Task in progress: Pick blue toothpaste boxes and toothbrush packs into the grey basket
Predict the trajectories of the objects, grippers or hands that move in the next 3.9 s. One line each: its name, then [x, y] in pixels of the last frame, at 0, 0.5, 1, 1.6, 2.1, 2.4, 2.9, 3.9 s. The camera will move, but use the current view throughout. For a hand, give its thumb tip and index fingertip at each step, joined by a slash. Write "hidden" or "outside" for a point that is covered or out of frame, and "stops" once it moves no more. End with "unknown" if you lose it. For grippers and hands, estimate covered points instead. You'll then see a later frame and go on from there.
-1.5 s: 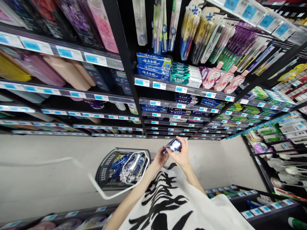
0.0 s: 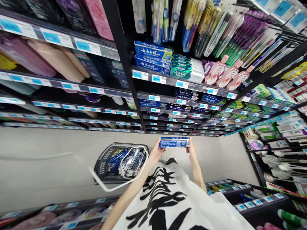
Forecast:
left hand: [161, 138]/[163, 140] [161, 138]/[163, 141] [161, 138]/[162, 141] [160, 138]/[161, 141] [163, 146]/[162, 140] [161, 149]/[160, 137] [163, 149]/[161, 137] [156, 148]/[155, 138]
right hand: [190, 138]/[186, 144] [190, 138]/[186, 144] [190, 138]/[186, 144] [188, 138]/[186, 144] [190, 142]/[192, 137] [190, 147]/[192, 140] [192, 148]/[194, 141] [185, 136]/[189, 138]

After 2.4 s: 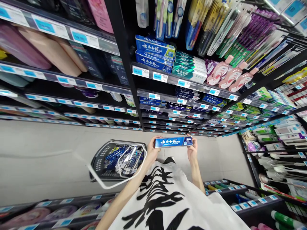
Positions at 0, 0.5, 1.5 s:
right hand: [189, 148]/[192, 142] [191, 149]/[194, 143] [185, 137]/[189, 139]

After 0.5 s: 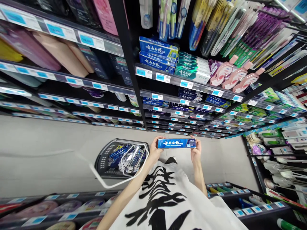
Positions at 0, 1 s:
blue toothpaste box: [177, 144] [170, 141]
left hand: [163, 150]/[161, 138] [156, 148]/[156, 138]
right hand: [192, 151]/[195, 144] [187, 138]/[190, 141]

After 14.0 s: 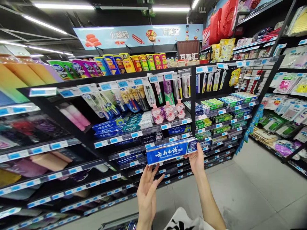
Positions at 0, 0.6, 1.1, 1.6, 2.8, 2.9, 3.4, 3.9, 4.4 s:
left hand: [154, 176]/[148, 163] [154, 176]/[147, 163] [153, 177]/[148, 163] [152, 176]/[146, 162] [149, 177]/[145, 164] [150, 177]/[145, 164] [151, 178]/[147, 165] [151, 178]/[147, 165] [149, 177]/[141, 163]
right hand: [197, 143]/[190, 144] [197, 142]/[190, 144] [197, 142]/[191, 144] [196, 142]/[190, 144] [195, 143]/[190, 143] [195, 143]/[190, 143] [198, 143]/[193, 143] [198, 144]/[192, 141] [192, 153]/[188, 143]

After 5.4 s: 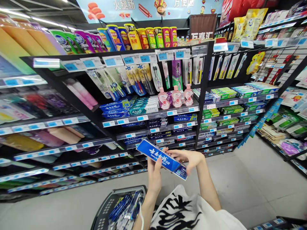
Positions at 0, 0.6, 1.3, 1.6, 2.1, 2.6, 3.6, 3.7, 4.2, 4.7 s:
blue toothpaste box: [162, 159] [184, 143] [175, 145] [174, 143] [174, 141] stops
left hand: [161, 156]/[159, 149] [181, 165]/[173, 147] [152, 157]/[148, 151] [152, 158]/[148, 151] [155, 157]/[149, 148] [157, 156]/[150, 148] stops
right hand: [187, 179]/[165, 154] [183, 149]/[179, 141] [193, 133]/[188, 131] [192, 133]/[192, 125] [194, 132]/[194, 124] [194, 132]/[194, 124] [194, 131]/[194, 124] [194, 132]/[194, 124] [195, 131]/[194, 124] [198, 130]/[194, 124]

